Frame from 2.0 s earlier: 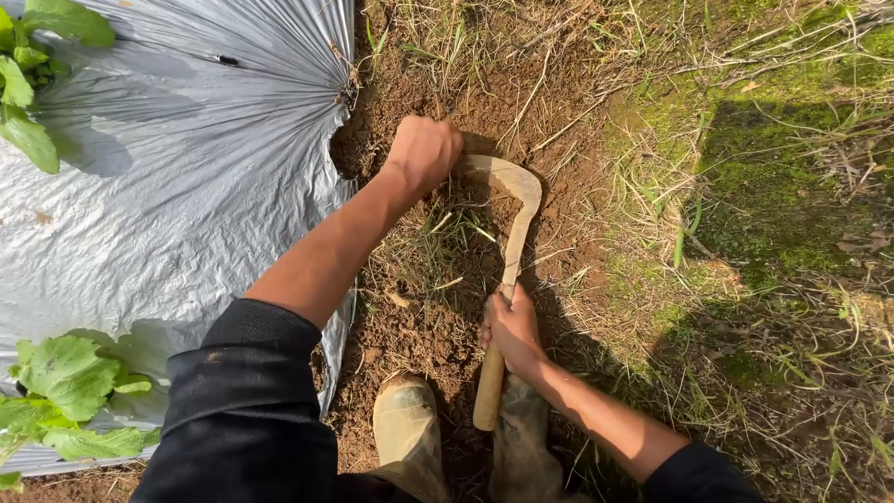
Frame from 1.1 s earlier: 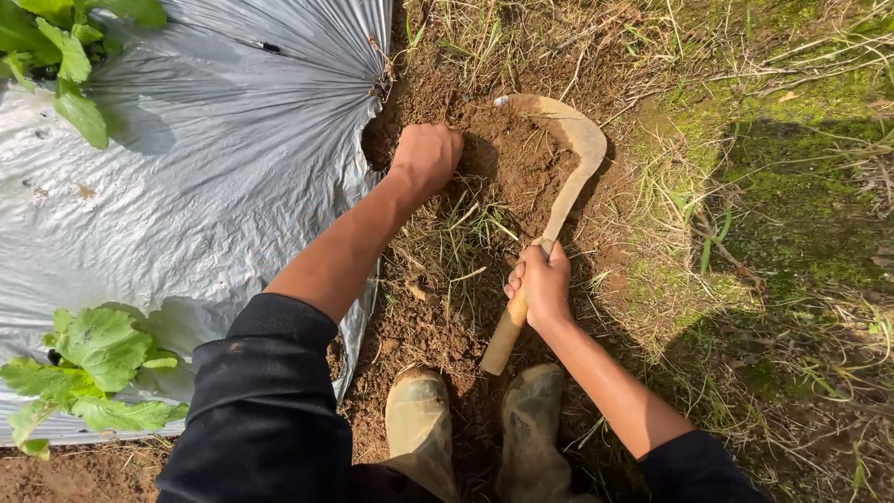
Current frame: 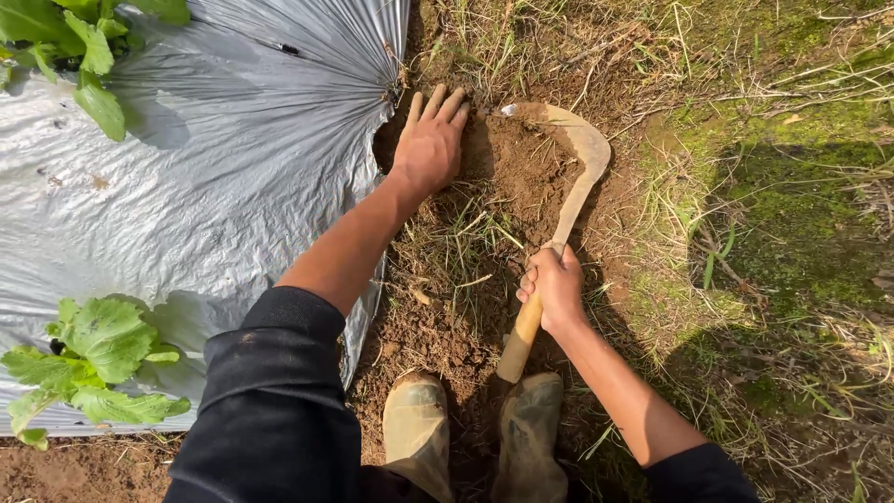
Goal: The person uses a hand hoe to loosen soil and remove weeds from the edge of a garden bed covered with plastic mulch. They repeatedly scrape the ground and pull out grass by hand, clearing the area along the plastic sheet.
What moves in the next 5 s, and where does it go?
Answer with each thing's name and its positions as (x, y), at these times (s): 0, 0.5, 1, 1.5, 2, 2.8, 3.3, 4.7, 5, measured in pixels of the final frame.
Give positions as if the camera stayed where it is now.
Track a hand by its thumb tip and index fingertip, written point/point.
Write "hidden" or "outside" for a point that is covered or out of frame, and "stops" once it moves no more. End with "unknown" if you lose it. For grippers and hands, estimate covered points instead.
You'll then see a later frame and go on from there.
curved hand hoe with wooden handle: (564, 228) (613, 202) (626, 216) (628, 222) (592, 240) (570, 265) (546, 259) (646, 221) (637, 221)
left hand: (449, 140)/(470, 106) (515, 235)/(494, 231) (577, 165)/(545, 119) (556, 147)/(542, 163) (564, 146)/(565, 157) (565, 149)/(561, 161) (571, 167)/(569, 167) (632, 115)/(666, 60) (608, 94)/(625, 70)
right hand: (532, 261)/(540, 258) (572, 223)/(580, 225) (576, 233)/(581, 231) (579, 240)/(585, 231) (549, 257)/(551, 253) (525, 285)/(528, 282) (502, 282)/(503, 276) (588, 237)/(591, 240) (583, 234)/(585, 233)

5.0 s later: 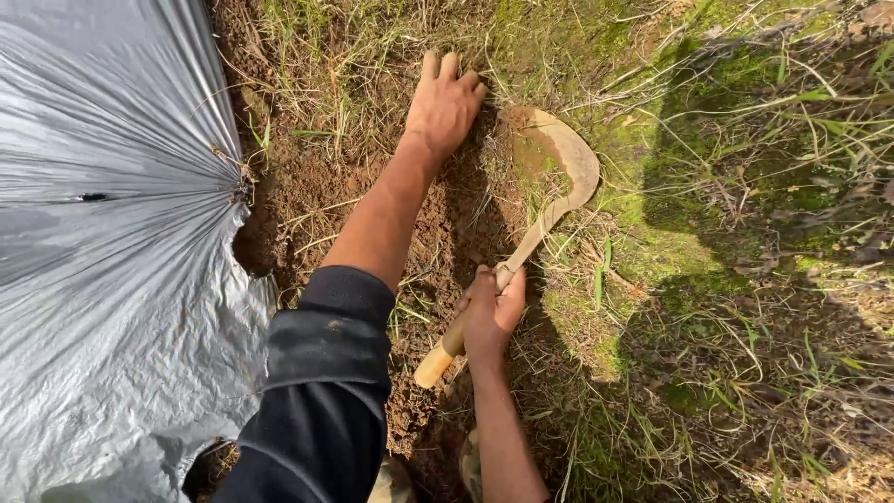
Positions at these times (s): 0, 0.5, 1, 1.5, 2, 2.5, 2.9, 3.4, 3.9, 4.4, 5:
curved hand hoe with wooden handle: (528, 245) (520, 262) (497, 244) (524, 257) (515, 226) (478, 224) (492, 241) (475, 283) (506, 275) (505, 268) (519, 263)
left hand: (474, 117)/(484, 87) (424, 143)/(412, 141) (428, 155)/(409, 97) (476, 114)/(492, 87) (454, 114)/(452, 132) (424, 134)/(417, 126) (418, 134)/(413, 130) (461, 138)/(461, 108) (491, 170)/(492, 142) (454, 157)/(467, 153) (457, 228)/(429, 190)
right hand: (481, 272)/(483, 270) (484, 285)/(483, 284) (462, 270)/(460, 262) (476, 280)/(479, 275) (485, 256)/(486, 256) (450, 240)/(443, 240) (457, 262)/(456, 258) (436, 313)/(432, 314) (468, 296)/(464, 292) (467, 289)/(465, 282) (475, 295)/(477, 279)

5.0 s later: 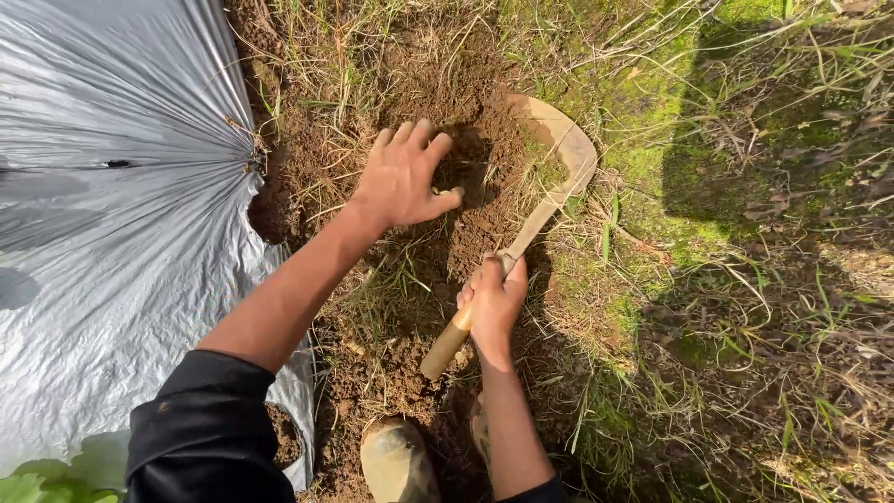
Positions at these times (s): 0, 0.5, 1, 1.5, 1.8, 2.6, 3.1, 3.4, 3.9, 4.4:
curved hand hoe with wooden handle: (529, 231) (541, 234) (518, 228) (482, 205) (483, 213) (458, 265) (508, 215) (499, 220) (496, 236) (449, 278)
left hand: (466, 194)/(439, 159) (480, 180)/(477, 175) (391, 181)/(378, 187) (385, 165)/(382, 166) (390, 170)/(380, 168) (373, 133)/(370, 114) (422, 200)/(416, 198) (418, 194)/(405, 194) (414, 196)/(406, 192) (421, 165)/(423, 147)
right hand: (486, 262)/(488, 247) (501, 260)/(502, 253) (487, 250)/(478, 262) (468, 218)/(455, 239) (469, 227)/(457, 242) (442, 285)/(434, 298) (492, 228)/(483, 240) (483, 237)/(472, 243) (481, 251)/(469, 259) (437, 300)/(432, 313)

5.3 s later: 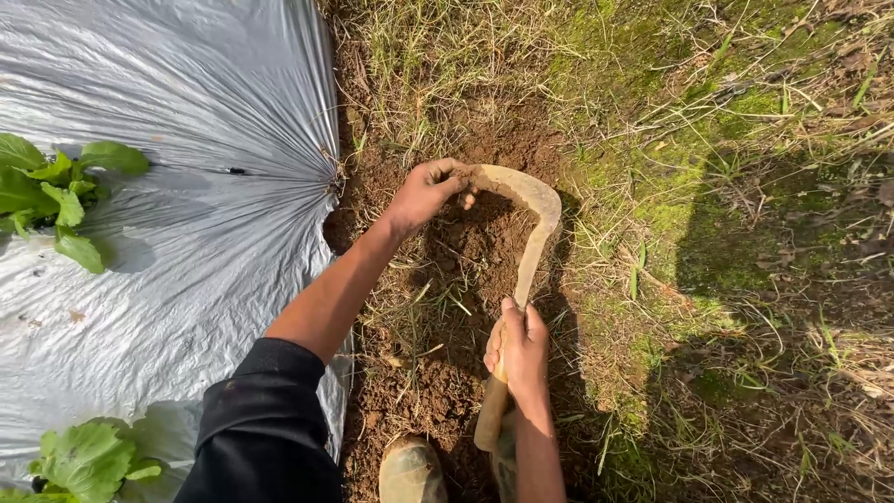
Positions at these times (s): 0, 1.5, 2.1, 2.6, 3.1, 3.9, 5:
curved hand hoe with wooden handle: (524, 282) (526, 231) (511, 215) (514, 229) (501, 204) (510, 233) (484, 217)
left hand: (455, 180)/(465, 174) (447, 230)/(440, 199) (446, 230)/(439, 199) (448, 231)/(440, 199) (447, 231)/(441, 199) (446, 231)/(430, 198) (422, 199)/(415, 185)
right hand: (510, 303)/(499, 321) (513, 244)/(504, 253) (496, 227)/(489, 238) (502, 238)/(493, 250) (488, 214)/(484, 226) (497, 247)/(491, 259) (469, 232)/(465, 242)

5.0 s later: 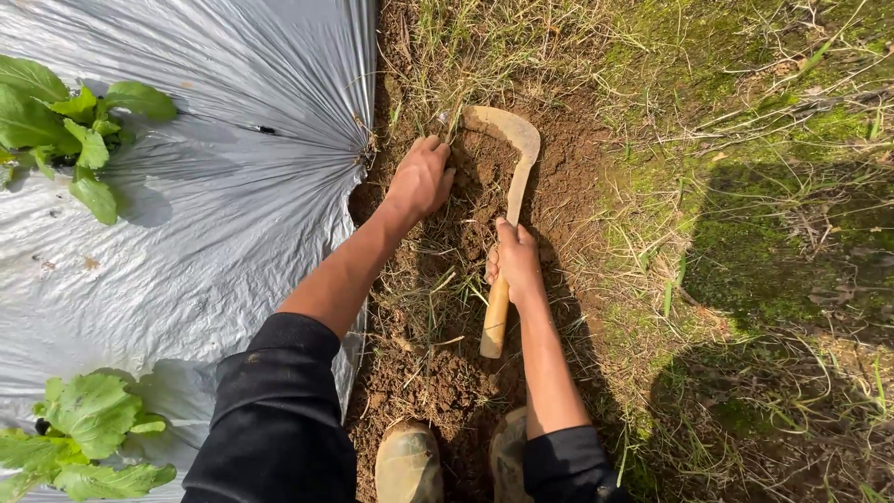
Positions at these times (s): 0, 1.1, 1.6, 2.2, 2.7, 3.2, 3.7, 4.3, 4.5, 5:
curved hand hoe with wooden handle: (514, 207) (557, 242) (535, 271) (522, 245) (530, 250) (542, 237) (538, 266) (560, 229) (546, 232) (550, 235)
left hand: (450, 179)/(443, 164) (454, 193)/(443, 163) (452, 195)/(449, 172) (453, 195)/(449, 160) (450, 196)/(441, 165) (449, 197)/(441, 170) (474, 181)/(472, 164) (480, 157)/(477, 143) (472, 148)/(480, 136) (480, 132)/(474, 142)
right hand: (497, 220)/(491, 230) (540, 254)/(529, 261) (520, 280)/(508, 288) (507, 261)/(497, 265) (515, 259)/(509, 271) (527, 244)/(518, 251) (521, 281)/(513, 284) (542, 237)/(534, 250) (530, 244)/(523, 249) (533, 246)/(522, 254)

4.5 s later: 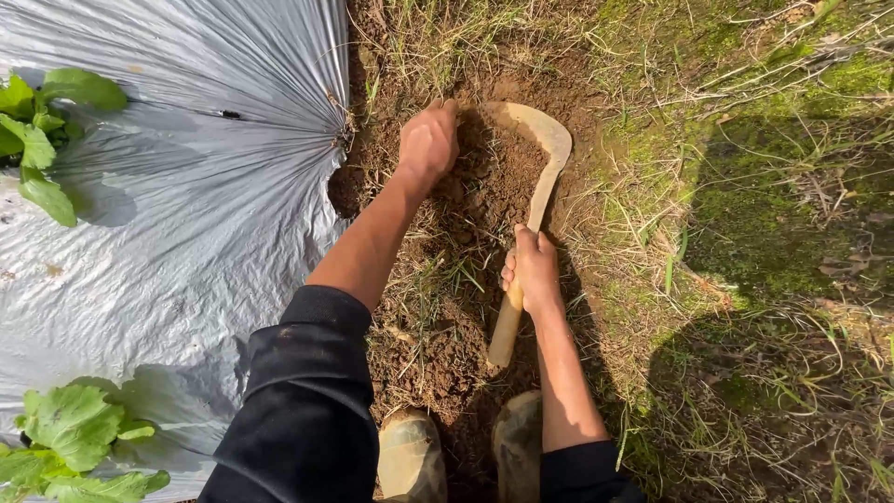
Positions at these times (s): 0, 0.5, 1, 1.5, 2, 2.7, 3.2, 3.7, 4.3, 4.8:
curved hand hoe with wooden handle: (536, 214) (540, 217) (524, 250) (495, 260) (583, 204) (525, 144) (510, 180) (499, 169) (486, 181) (479, 179)
left hand: (455, 128)/(462, 115) (461, 111)/(457, 122) (449, 147)/(439, 140) (427, 149)/(423, 145) (437, 202)/(436, 177) (397, 227)/(385, 177) (406, 226)/(395, 177) stops
right hand: (520, 228)/(513, 233) (523, 230)/(512, 238) (506, 261)/(497, 270) (484, 275)/(480, 285) (566, 217)/(567, 215) (518, 164)/(516, 174) (499, 196)/(495, 216) (492, 185)/(487, 199) (478, 197)/(475, 205) (472, 190)/(470, 205)

